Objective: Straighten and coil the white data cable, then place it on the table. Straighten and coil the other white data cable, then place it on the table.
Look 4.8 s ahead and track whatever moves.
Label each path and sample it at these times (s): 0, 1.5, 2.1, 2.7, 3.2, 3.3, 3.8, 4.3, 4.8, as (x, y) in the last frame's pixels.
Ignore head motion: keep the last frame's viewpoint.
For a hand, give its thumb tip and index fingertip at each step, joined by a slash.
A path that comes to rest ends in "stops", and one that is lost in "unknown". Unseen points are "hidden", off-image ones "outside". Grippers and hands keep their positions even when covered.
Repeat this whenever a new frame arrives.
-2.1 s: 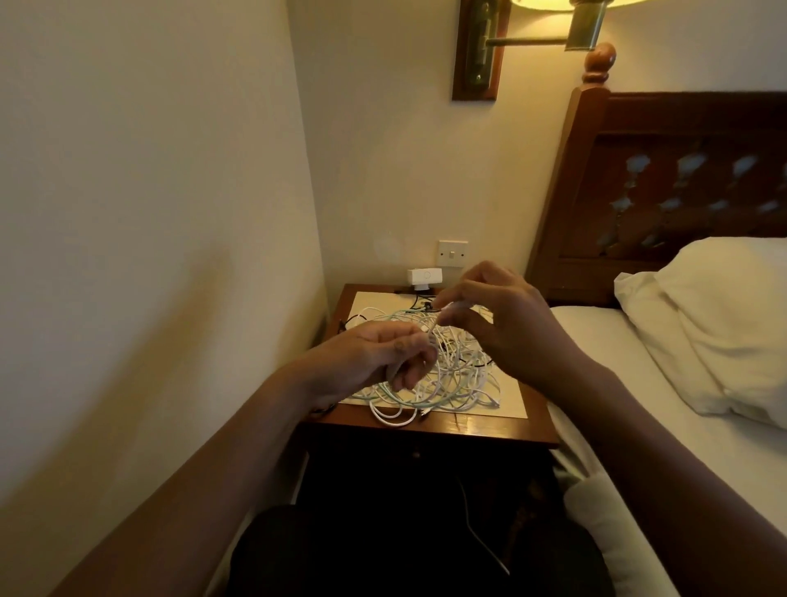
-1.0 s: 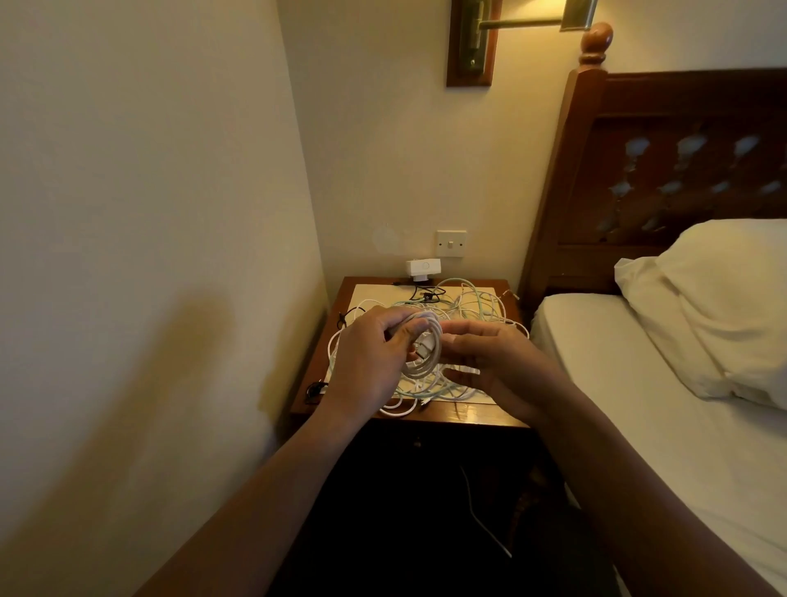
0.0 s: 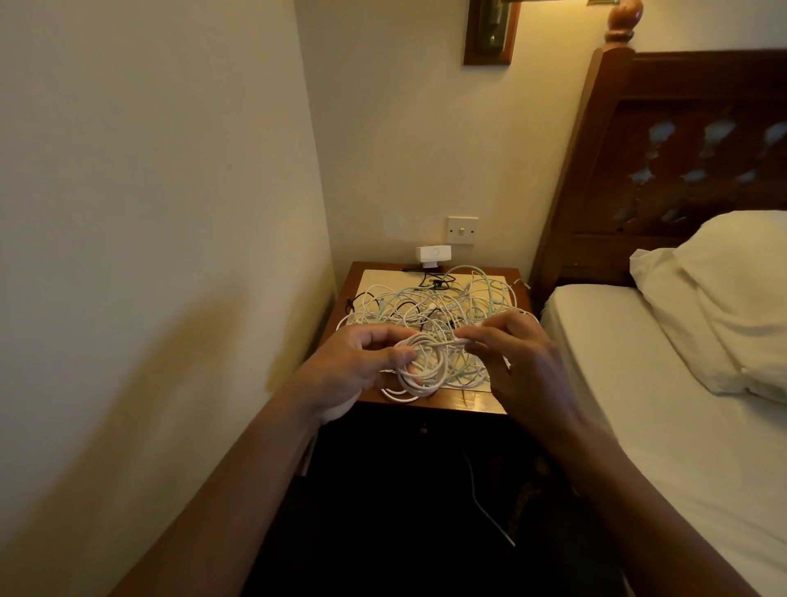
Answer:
white data cable: (422, 364) (427, 391) (428, 402) (416, 400) (327, 363) (329, 365) (328, 364) stops
white data cable: hidden hidden hidden hidden hidden hidden hidden (462, 313) (476, 175)
left hand: (416, 354)/(423, 338) (420, 374)/(423, 365) (420, 385)/(426, 366) (402, 400)/(409, 389) (321, 365)/(315, 365) (323, 366)/(317, 368) (324, 365)/(317, 375) (303, 339)/(300, 343) (371, 247)/(375, 244)
right hand: (472, 349)/(457, 329) (441, 382)/(436, 371) (438, 385)/(436, 371) (434, 390)/(422, 376) (440, 382)/(432, 371) (438, 381)/(430, 370) (437, 358)/(429, 351) (452, 316)/(464, 314) (490, 180)/(488, 180)

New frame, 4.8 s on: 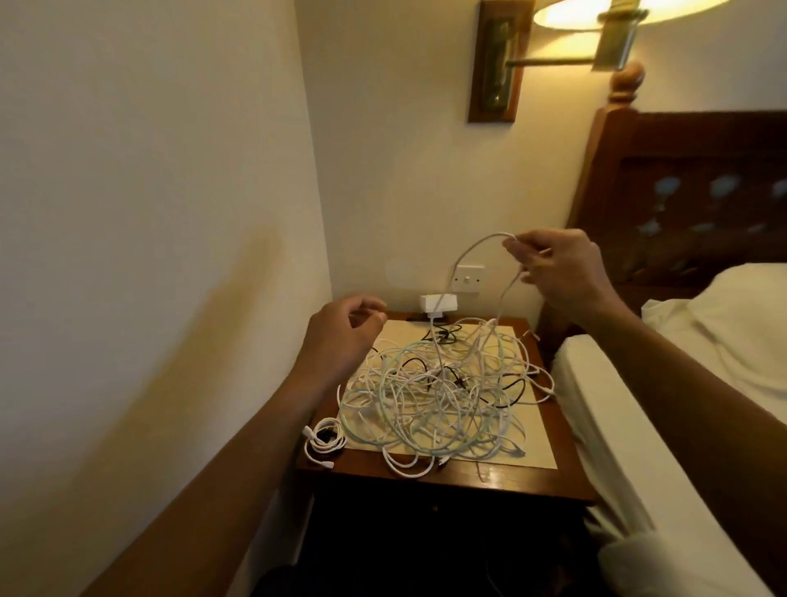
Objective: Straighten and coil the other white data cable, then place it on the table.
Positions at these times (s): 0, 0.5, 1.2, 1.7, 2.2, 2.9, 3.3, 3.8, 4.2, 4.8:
white data cable: (494, 235) (548, 60) (582, 140) (624, 177) (571, 254) (563, 292) (517, 283) (510, 299) (520, 326) (459, 325)
left hand: (381, 311)/(386, 306) (482, 166)/(496, 180) (512, 195)/(511, 193) (567, 163)/(571, 155) (446, 235)/(458, 253) (451, 288)/(461, 298) (478, 306)/(474, 315) (458, 302)/(464, 316) (453, 319)/(429, 354) (451, 276)/(469, 267)
right hand: (510, 242)/(506, 239) (595, 46)/(579, 28) (651, 130)/(602, 161) (585, 240)/(558, 213) (641, 276)/(624, 279) (595, 292)/(576, 309) (542, 274)/(525, 297) (540, 291)/(522, 308) (546, 321)/(531, 324) (459, 345)/(457, 362)

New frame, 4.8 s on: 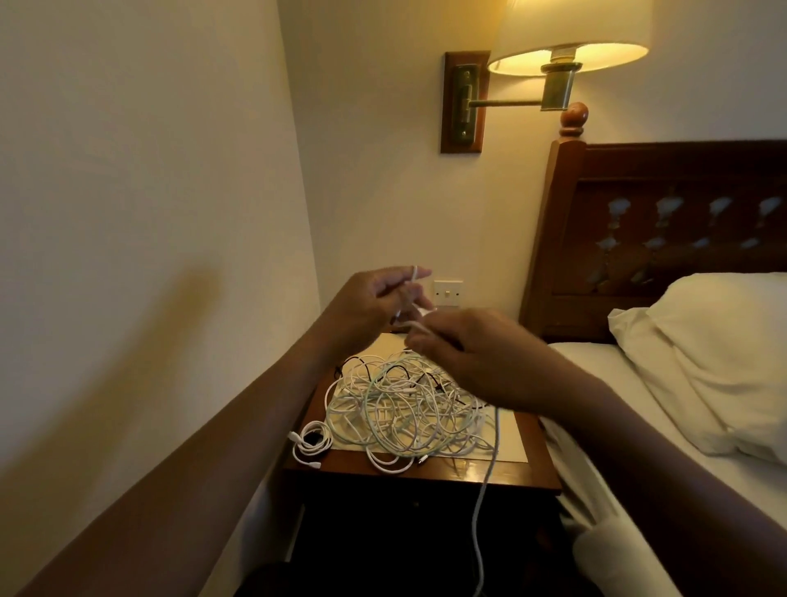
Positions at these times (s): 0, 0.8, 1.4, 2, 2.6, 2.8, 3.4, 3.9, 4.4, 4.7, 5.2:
white data cable: (416, 324) (406, 317) (435, 289) (418, 314) (355, 289) (330, 287) (377, 327) (399, 311) (403, 344) (412, 342) (388, 308)
left hand: (410, 285)/(426, 278) (391, 243)/(409, 233) (418, 281)/(428, 306) (416, 282)/(426, 296) (326, 275)/(328, 293) (296, 270)/(299, 284) (366, 306)/(371, 328) (381, 279)/(392, 293) (406, 333)/(418, 345) (406, 330)/(418, 362) (394, 291)/(406, 292)
right hand: (412, 338)/(413, 353) (418, 376)/(399, 385) (466, 294)/(454, 300) (422, 316)/(429, 323) (488, 340)/(481, 361) (512, 384)/(501, 401) (508, 467)/(496, 443) (439, 364)/(428, 373) (406, 354)/(409, 362) (443, 319)/(435, 323) (386, 395)/(382, 407)

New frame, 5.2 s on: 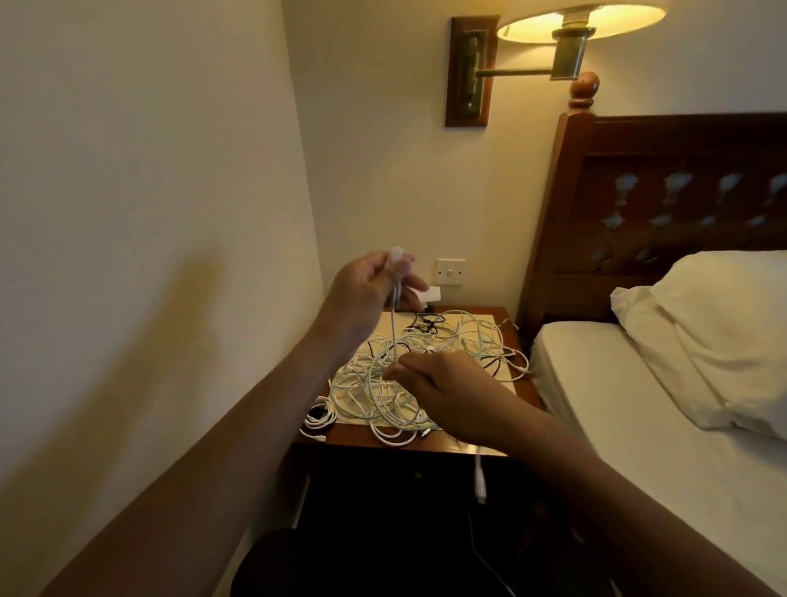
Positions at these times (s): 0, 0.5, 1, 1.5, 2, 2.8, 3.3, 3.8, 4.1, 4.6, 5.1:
white data cable: (395, 281) (374, 330) (372, 345) (382, 331) (392, 299) (419, 362) (422, 373) (424, 360) (423, 352) (423, 362) (426, 370)
left hand: (401, 263)/(413, 265) (389, 338)/(382, 350) (374, 343)/(369, 365) (384, 302)/(380, 329) (374, 277)/(387, 283) (424, 354)/(436, 355) (428, 373)/(434, 352) (411, 368)/(430, 333) (417, 352)/(431, 325) (422, 360)/(429, 322) (428, 378)/(438, 342)
right hand: (394, 366)/(389, 379) (474, 339)/(467, 346) (493, 291)/(477, 291) (488, 354)/(476, 337) (462, 345)/(448, 350) (434, 338)/(437, 334) (440, 342)/(441, 334) (458, 329)/(457, 321) (442, 345)/(434, 337) (442, 341)/(435, 342) (441, 357)/(433, 352)

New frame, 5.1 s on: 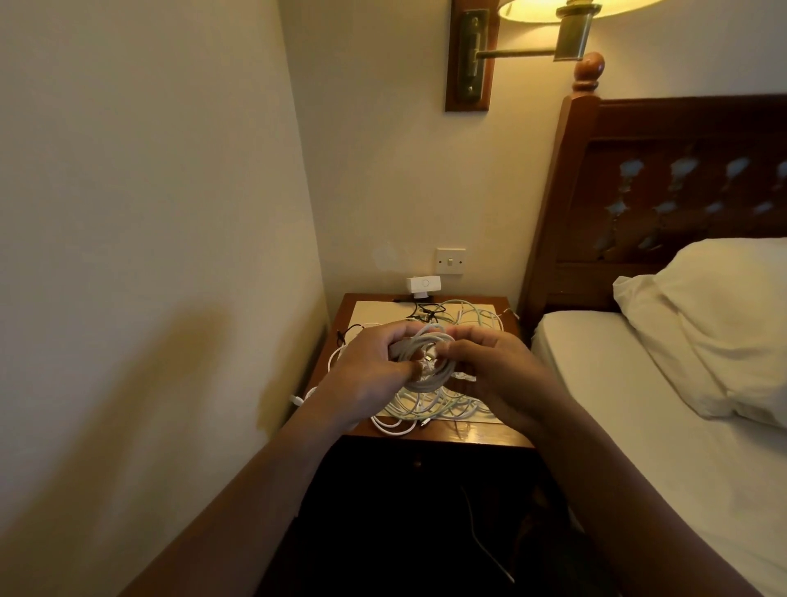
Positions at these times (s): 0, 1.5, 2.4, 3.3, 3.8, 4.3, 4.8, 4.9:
white data cable: (424, 359) (414, 359) (433, 410) (425, 410) (424, 445) (394, 424) (323, 386) (326, 388)
left hand: (426, 368)/(437, 331) (398, 353)/(402, 330) (426, 399)/(430, 394) (415, 404)/(426, 379) (415, 452)/(416, 433) (384, 431)/(386, 417) (318, 382)/(319, 379) (322, 387)/(320, 385)
right hand: (439, 347)/(431, 341) (447, 367)/(429, 352) (446, 386)/(436, 402) (451, 403)/(442, 392) (438, 439)/(434, 424) (412, 427)/(406, 409) (389, 352)/(383, 342) (387, 347)/(380, 338)

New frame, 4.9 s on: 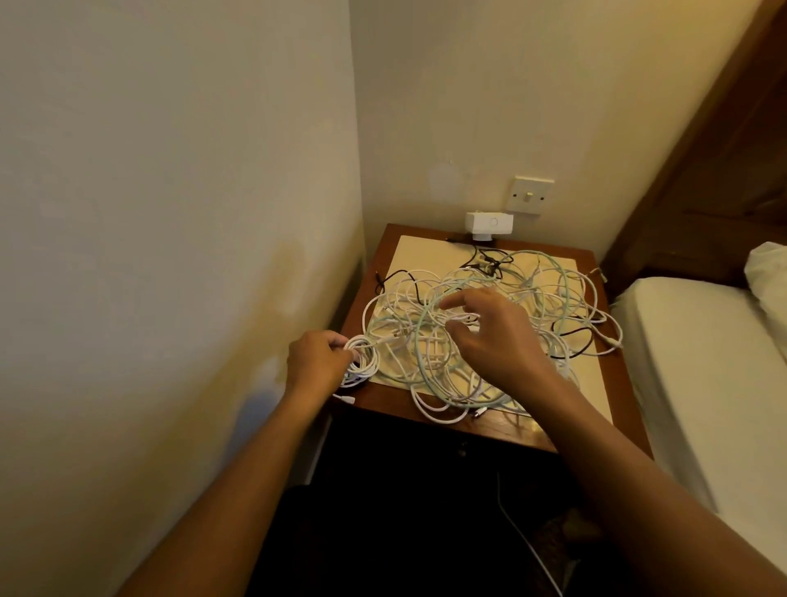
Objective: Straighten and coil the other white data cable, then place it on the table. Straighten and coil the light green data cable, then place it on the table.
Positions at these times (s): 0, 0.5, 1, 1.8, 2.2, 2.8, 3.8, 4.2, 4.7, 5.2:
light green data cable: (449, 348) (461, 340) (555, 269) hidden hidden (635, 209) outside (686, 271) (729, 380) (579, 353)
left hand: (356, 351)/(352, 348) (347, 342)/(343, 335) (392, 301)/(397, 290) outside outside outside (629, 204)/(532, 273) (365, 49)/(366, 109) (632, 217)/(643, 282) (518, 48)/(563, 44)
right hand: (448, 320)/(440, 305) (451, 326)/(453, 304) (554, 225)/(546, 211) outside outside outside (747, 210)/(725, 257) outside/(776, 390) (675, 320)/(611, 287) (551, 373)/(519, 374)

